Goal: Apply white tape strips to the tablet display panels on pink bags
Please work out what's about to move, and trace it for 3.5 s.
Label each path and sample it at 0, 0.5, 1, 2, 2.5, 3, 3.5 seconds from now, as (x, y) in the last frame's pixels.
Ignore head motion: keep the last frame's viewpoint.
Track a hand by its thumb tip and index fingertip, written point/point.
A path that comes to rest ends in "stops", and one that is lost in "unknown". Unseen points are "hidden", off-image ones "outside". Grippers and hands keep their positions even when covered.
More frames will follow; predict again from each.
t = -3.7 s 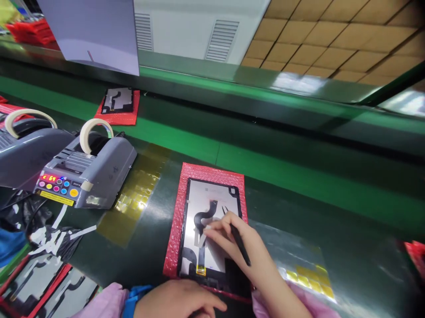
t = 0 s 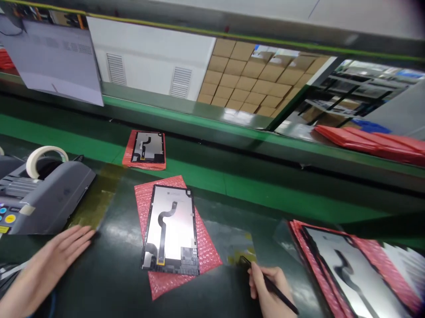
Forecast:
black tweezers: (271, 285) (270, 287) (192, 288) (192, 287) (184, 249) (177, 215) (179, 200)
white tape strip: hidden hidden (132, 247) (163, 271) (173, 285) (160, 223) (161, 225)
right hand: (250, 262)/(254, 273) (253, 266)/(257, 283) (180, 268)/(180, 289) (178, 268)/(179, 280) unknown

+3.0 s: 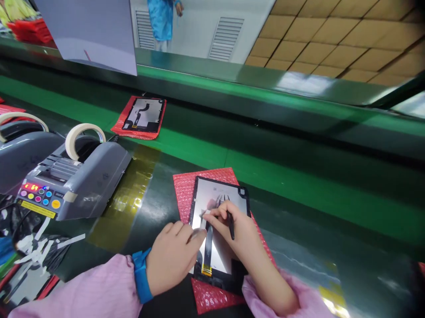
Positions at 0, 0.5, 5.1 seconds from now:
black tweezers: (230, 220) (230, 199) outside
tablet display panel: (219, 231) (216, 230) (179, 116)
left hand: (192, 248)/(203, 236) (194, 252)/(201, 237) (228, 295)/(255, 298)
right hand: (205, 213)/(225, 221) (211, 195)/(228, 200) outside

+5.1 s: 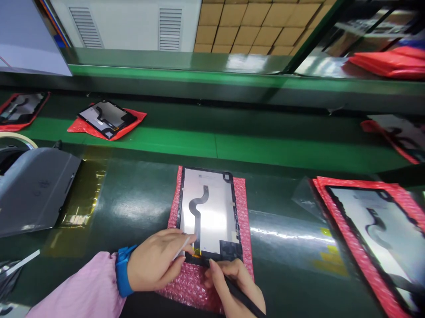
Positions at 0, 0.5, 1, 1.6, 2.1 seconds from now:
black tweezers: (238, 292) (258, 295) (232, 243) (212, 201) (272, 239)
tablet display panel: (209, 216) (209, 217) (208, 217) (206, 218) (206, 198)
white tape strip: (182, 247) (203, 282) (221, 268) (191, 211) hidden
left hand: (179, 254)/(200, 248) (191, 280)/(216, 278) (208, 313)/(235, 294) (185, 238)/(190, 232) (201, 242)/(218, 222)
right hand: (210, 264)/(212, 280) (227, 263)/(230, 276) unknown

